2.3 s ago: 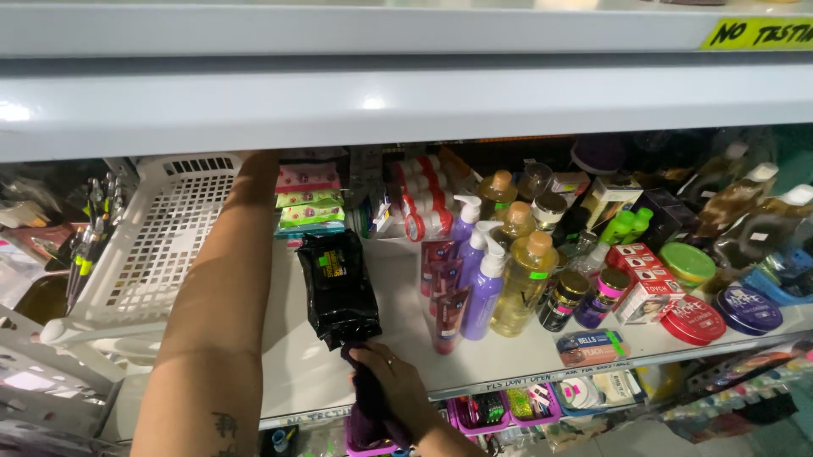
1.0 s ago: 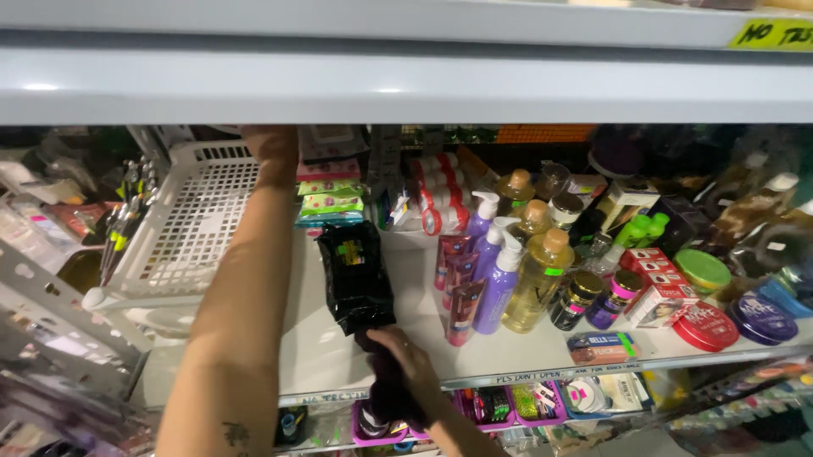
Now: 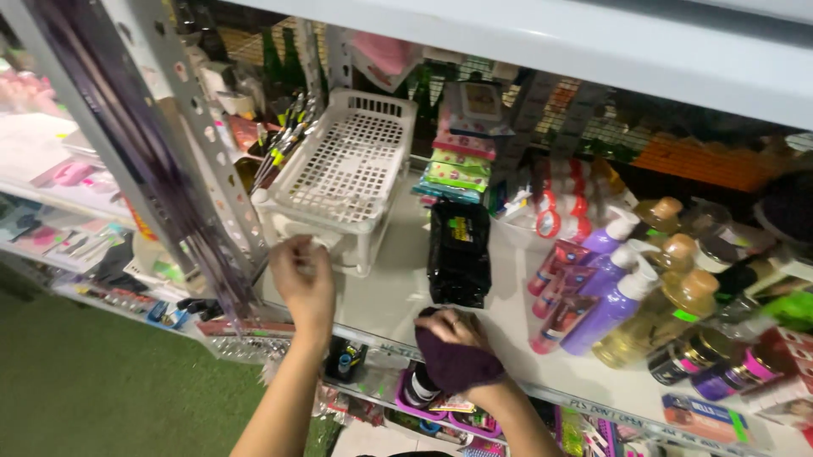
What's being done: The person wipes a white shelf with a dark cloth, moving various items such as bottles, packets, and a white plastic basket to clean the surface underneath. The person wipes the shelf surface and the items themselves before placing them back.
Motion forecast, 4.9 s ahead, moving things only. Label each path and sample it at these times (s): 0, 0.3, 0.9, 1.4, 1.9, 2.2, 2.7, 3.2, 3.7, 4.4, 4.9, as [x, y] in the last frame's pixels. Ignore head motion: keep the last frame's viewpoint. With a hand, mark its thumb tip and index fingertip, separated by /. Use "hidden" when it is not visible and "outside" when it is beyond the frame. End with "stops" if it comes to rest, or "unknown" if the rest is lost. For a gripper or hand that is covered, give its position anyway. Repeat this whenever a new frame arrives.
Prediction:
dark purple cloth: [455, 361] [424, 355] [419, 347] [359, 235] [361, 187] [343, 177] [327, 226] [277, 219] [297, 226] [356, 214] [424, 135]
white two-tier plastic basket: [343, 171] [334, 172] [332, 188] [328, 192] [320, 181] [315, 184] [324, 175] [316, 173] [318, 173] [327, 181] [326, 181]
left hand: [316, 246]/[302, 241] [362, 273]/[349, 258] [354, 298]/[344, 287] [341, 289]/[325, 277] [316, 248]/[300, 237] [316, 252]/[301, 231] [316, 257]/[300, 226] [305, 249]/[280, 227] [325, 255]/[239, 207] [337, 258]/[283, 229] [337, 257]/[282, 225]
right hand: [428, 345]/[420, 322] [430, 402]/[407, 340] [424, 346]/[415, 328] [349, 200]/[347, 178] [361, 160]/[356, 144] [338, 141]/[325, 125] [295, 201]/[280, 192] [271, 214]/[247, 202] [277, 224]/[264, 210] [361, 213]/[350, 205] [379, 141]/[371, 139]

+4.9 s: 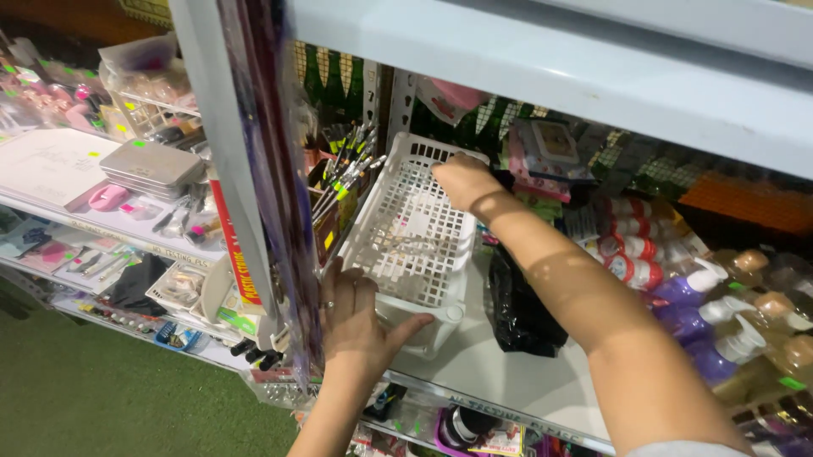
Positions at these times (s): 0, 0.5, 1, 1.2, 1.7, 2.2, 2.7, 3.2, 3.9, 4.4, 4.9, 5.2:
dark purple cloth: [500, 182] [400, 136] [488, 143] [487, 176] [461, 265] [539, 377] [533, 420] [510, 412] [482, 384] [539, 435] [483, 443] outside
white two-tier plastic basket: [414, 231] [413, 228] [422, 223] [420, 223] [427, 231] [438, 224] [444, 230] stops
white cotton packet: hidden hidden hidden hidden hidden [427, 311] [407, 306] [399, 307] [451, 427] [479, 397] [462, 387] [444, 410]
left hand: [428, 319]/[367, 278] [431, 315]/[372, 278] [427, 309]/[364, 269] [428, 307]/[366, 273] [422, 303]/[366, 269] [436, 289]/[388, 259] [431, 317]/[378, 283] [401, 313]/[365, 293] [464, 453]/[424, 374] [441, 404]/[424, 368] [412, 395]/[471, 393] [411, 387]/[456, 376]
right hand: [451, 183]/[442, 180] [417, 146]/[394, 124] [461, 156]/[466, 151] [467, 176]/[477, 166] [472, 234]/[468, 228] [554, 347]/[538, 319] [558, 379]/[515, 355] [530, 377]/[489, 360] [490, 379]/[485, 330] [527, 417]/[536, 362] outside outside/[487, 445]

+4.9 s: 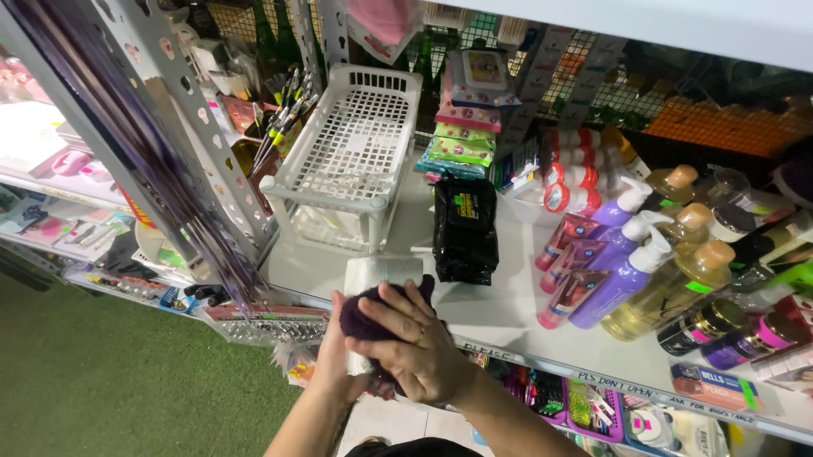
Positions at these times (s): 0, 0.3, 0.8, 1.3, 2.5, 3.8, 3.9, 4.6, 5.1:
dark purple cloth: [375, 317] [390, 331] [432, 317] [423, 404] [463, 328] [435, 325] [433, 321] [392, 301] [462, 287]
white cotton packet: [379, 286] [365, 307] [403, 346] [419, 321] [469, 200] stops
white cotton packet with yellow-green sticker: [330, 225] [330, 225] [330, 225] [330, 225] [330, 223] [324, 237] [329, 243] [387, 251] [421, 266]
left hand: [332, 294]/[392, 294] [331, 288]/[381, 282] [390, 325]/[406, 287] [427, 341]/[375, 266] [355, 235]/[351, 229] [307, 268]/[308, 251] [309, 277]/[306, 261] [337, 259]/[382, 241] [410, 263]/[414, 235]
right hand: [386, 357]/[355, 346] [395, 331]/[373, 316] [438, 284]/[417, 271] [419, 310]/[401, 291] [469, 316]/[472, 296] [462, 301]/[456, 280] [460, 301]/[457, 277] [402, 336]/[391, 306] [472, 304]/[474, 272]

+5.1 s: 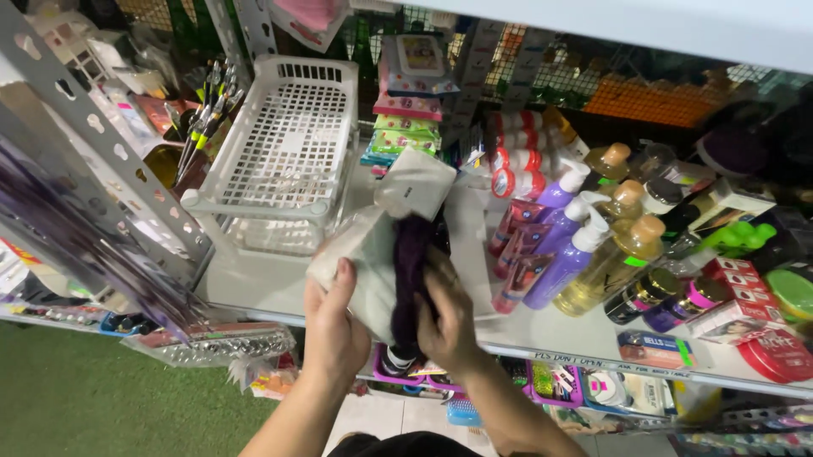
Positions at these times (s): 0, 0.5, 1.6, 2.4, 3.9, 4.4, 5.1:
dark purple cloth: [410, 282] [425, 305] [451, 322] [433, 311] [371, 243] [326, 206] [348, 187]
white cotton packet with yellow-green sticker: [362, 269] [358, 252] [411, 164] [423, 162] stops
left hand: [351, 267]/[354, 235] [315, 274]/[318, 235] [400, 120]/[356, 111] [303, 190]/[280, 166] [301, 261]/[291, 250] [299, 258]/[285, 246] [301, 259]/[279, 245]
right hand: [423, 297]/[420, 266] [439, 325]/[430, 313] [462, 337]/[463, 313] [448, 310]/[433, 312] [308, 230]/[312, 221] [323, 224]/[315, 211] [348, 215]/[334, 202]

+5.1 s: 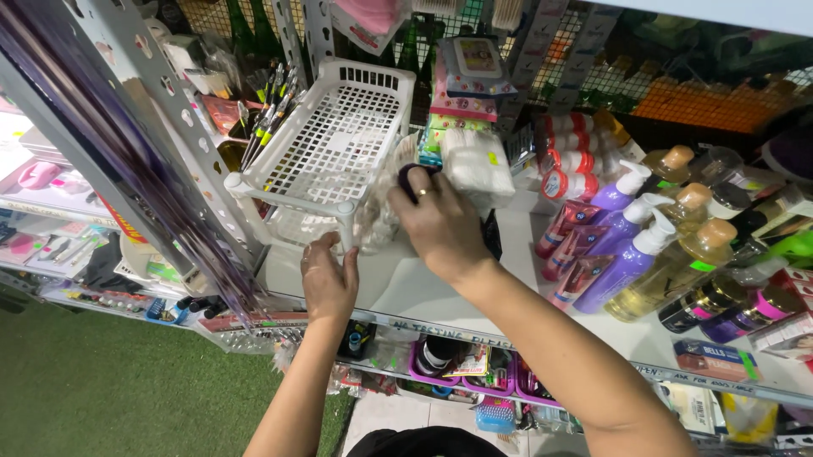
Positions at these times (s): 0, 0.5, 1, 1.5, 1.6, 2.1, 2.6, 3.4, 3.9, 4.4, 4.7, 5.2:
dark purple cloth: [412, 180] [476, 231] [525, 257] [440, 292] [456, 279] [554, 246] [419, 317] [401, 299] [362, 335] [463, 329] [490, 366] [663, 332]
clear bag of cotton swabs: [382, 203] [426, 297] [442, 329] [462, 249] [458, 254] [431, 308] [402, 278] [348, 294] [384, 295] [392, 326] [400, 309] [550, 312]
left hand: [353, 250]/[333, 235] [356, 285]/[347, 288] [398, 333]/[430, 301] [418, 332]/[414, 299] [423, 329]/[422, 300] [407, 347]/[407, 308] [386, 336]/[380, 304] [388, 351]/[264, 290] [328, 327]/[355, 280] [330, 360]/[369, 296] [305, 329]/[344, 272] [473, 321]/[452, 273]
right hand: [409, 207]/[397, 194] [480, 250]/[468, 246] [533, 262]/[535, 258] [452, 354]/[428, 304] [470, 331]/[452, 279] [570, 255]/[549, 213] [453, 361]/[438, 322] [393, 323]/[406, 295] [342, 388]/[317, 343] [473, 280]/[465, 256] [511, 336]/[503, 311] [612, 316]/[660, 293]

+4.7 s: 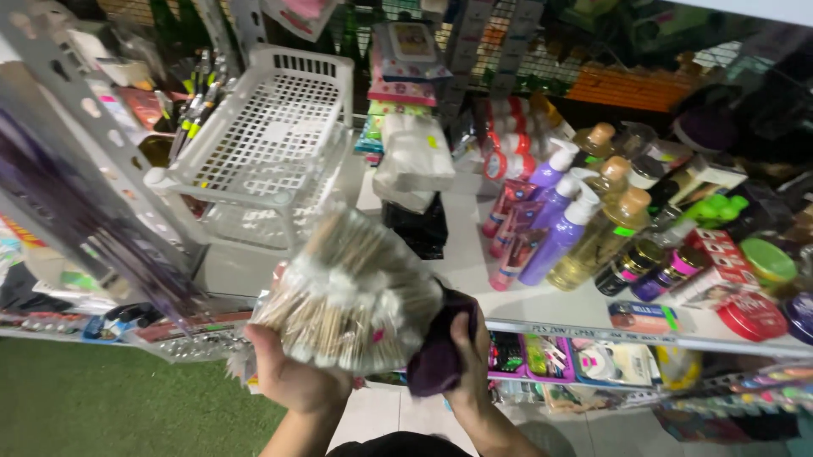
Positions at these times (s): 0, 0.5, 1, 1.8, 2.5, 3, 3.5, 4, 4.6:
dark purple cloth: [442, 345] [587, 292] [486, 159] [477, 138] [426, 315] [429, 308] [430, 306] [447, 299] [454, 308]
clear bag of cotton swabs: [349, 298] [490, 286] [463, 240] [463, 224] [474, 192] stops
small white packet: hidden hidden hidden hidden hidden hidden hidden [328, 187] [351, 252]
left hand: [245, 326]/[288, 266] [423, 304]/[401, 260] [353, 292]/[327, 263] [353, 208]/[328, 181] [342, 129]/[319, 134] [348, 141]/[321, 142] [330, 148]/[306, 146] [325, 188]/[308, 184] [350, 248]/[339, 239]
right hand: [460, 314]/[453, 292] [544, 282]/[583, 256] [485, 181]/[502, 150] [478, 164]/[487, 134] [430, 326]/[428, 295] [431, 316]/[432, 289] [427, 313]/[433, 287] [450, 299]/[454, 270] [475, 281]/[451, 264]

